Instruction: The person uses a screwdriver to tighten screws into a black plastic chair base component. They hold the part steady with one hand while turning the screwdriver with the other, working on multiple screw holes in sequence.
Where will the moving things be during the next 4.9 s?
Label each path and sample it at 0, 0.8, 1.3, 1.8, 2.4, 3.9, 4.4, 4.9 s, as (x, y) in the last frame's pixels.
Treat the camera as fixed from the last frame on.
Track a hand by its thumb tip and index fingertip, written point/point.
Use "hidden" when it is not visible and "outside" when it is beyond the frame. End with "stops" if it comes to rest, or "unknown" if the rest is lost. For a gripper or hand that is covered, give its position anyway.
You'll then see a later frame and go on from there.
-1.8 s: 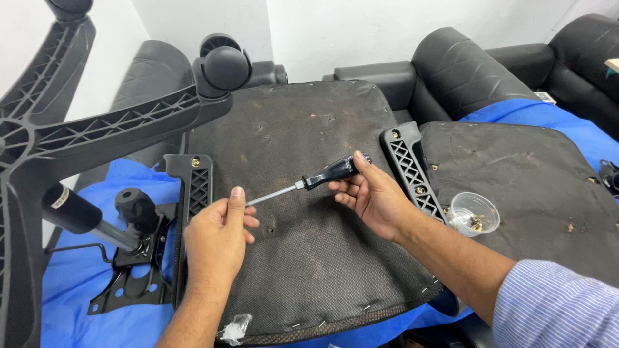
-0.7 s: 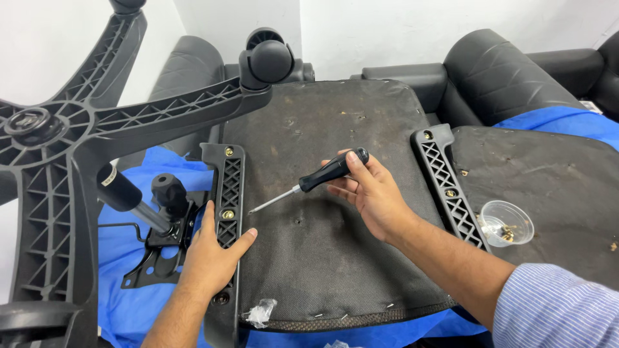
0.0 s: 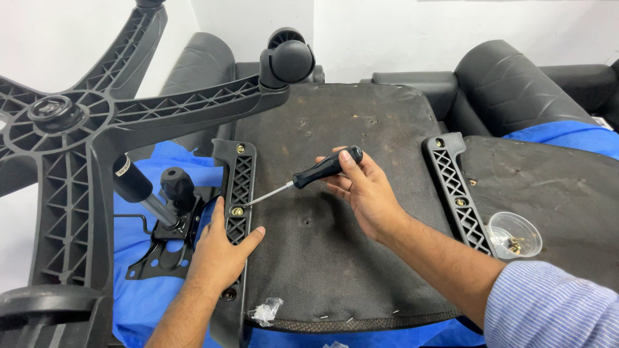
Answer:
black-handled screwdriver: (304, 180) (278, 184) (267, 185) (263, 182) (262, 177) (236, 160) (233, 157) (236, 155)
left hand: (262, 233)/(216, 198) (267, 233)/(216, 198) (266, 233)/(217, 197) (265, 233)/(217, 195) (244, 212)/(239, 201) (242, 208)/(237, 202) stops
right hand: (345, 154)/(334, 156) (300, 175)/(296, 152) (273, 190)/(279, 157) (271, 181)/(276, 149) (257, 181)/(260, 142) (219, 154)/(231, 126) (211, 164)/(229, 152) (208, 161)/(225, 146)

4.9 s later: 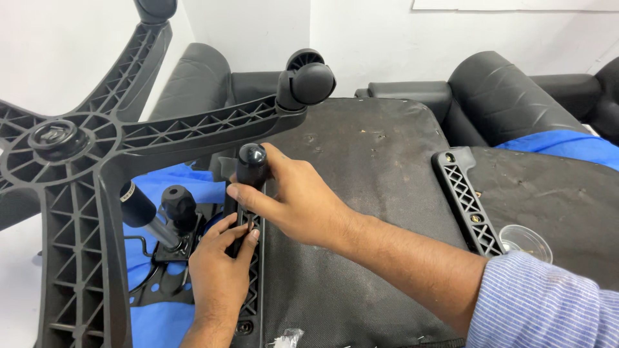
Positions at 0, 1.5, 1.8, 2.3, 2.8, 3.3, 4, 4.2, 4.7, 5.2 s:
black-handled screwdriver: (251, 179) (248, 186) (249, 181) (249, 179) (248, 178) (239, 184) (247, 181) (250, 178) (252, 180) (244, 180)
right hand: (230, 191)/(244, 173) (226, 195)/(236, 166) (236, 186)/(234, 165) (228, 181)/(241, 154) (229, 179)/(231, 154) (223, 192)/(227, 165) (224, 187)/(235, 163) (232, 182)/(230, 156) (225, 183)/(242, 157) (218, 183)/(230, 157)

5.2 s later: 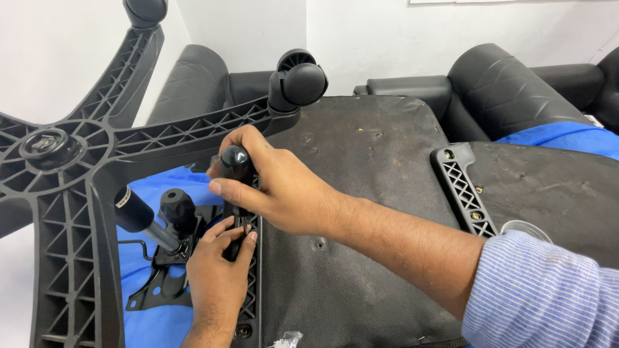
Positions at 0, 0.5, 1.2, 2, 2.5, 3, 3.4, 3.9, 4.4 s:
right hand: (209, 184)/(222, 157) (221, 184)/(220, 163) (216, 193)/(218, 168) (231, 179)/(230, 147) (228, 185)/(231, 162) (220, 192)/(228, 151) (229, 185)/(231, 159) (223, 190)/(223, 154) (232, 186)/(243, 161)

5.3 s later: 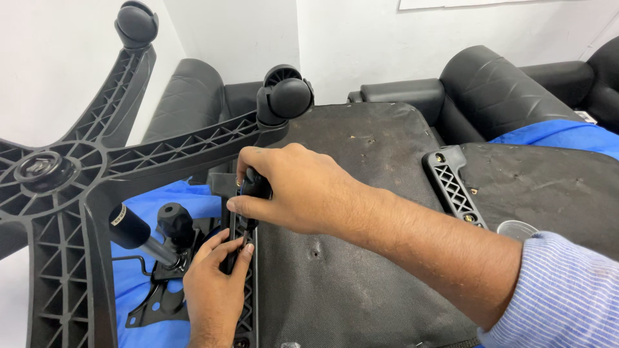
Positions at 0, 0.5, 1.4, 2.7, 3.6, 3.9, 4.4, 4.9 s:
black-handled screwdriver: (251, 195) (249, 202) (256, 196) (246, 200) (233, 198) (234, 200) (237, 194) (227, 205)
right hand: (240, 207)/(253, 185) (219, 222)/(241, 200) (251, 206)/(259, 187) (246, 210)/(244, 191) (210, 213)/(224, 183) (213, 218)/(232, 172) (223, 201)/(228, 167) (206, 223)/(208, 173)

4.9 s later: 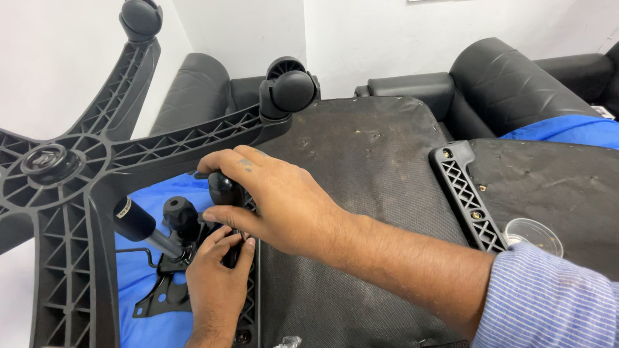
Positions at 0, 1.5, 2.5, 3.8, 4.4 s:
black-handled screwdriver: (229, 201) (253, 194) (255, 196) stops
left hand: (251, 243)/(239, 240) (258, 241)/(244, 232) (266, 243)/(222, 213) (273, 246)/(224, 212) (272, 247)/(224, 212)
right hand: (207, 219)/(208, 169) (242, 182)/(244, 148) (245, 176)/(242, 162) (276, 150)/(265, 155) (273, 151)/(258, 159)

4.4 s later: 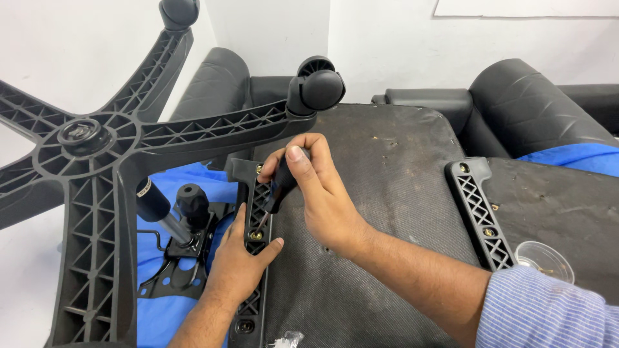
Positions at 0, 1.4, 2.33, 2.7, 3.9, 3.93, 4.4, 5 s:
black-handled screwdriver: (279, 189) (279, 190) (268, 188) (267, 184) (270, 183) (272, 183) (267, 184) (265, 182)
right hand: (297, 147)/(280, 154) (295, 153)/(275, 156) (258, 180)/(265, 139) (257, 186)/(263, 138) (265, 179)/(270, 135) (267, 176)/(272, 133) (260, 184)/(262, 138) (260, 187)/(252, 138)

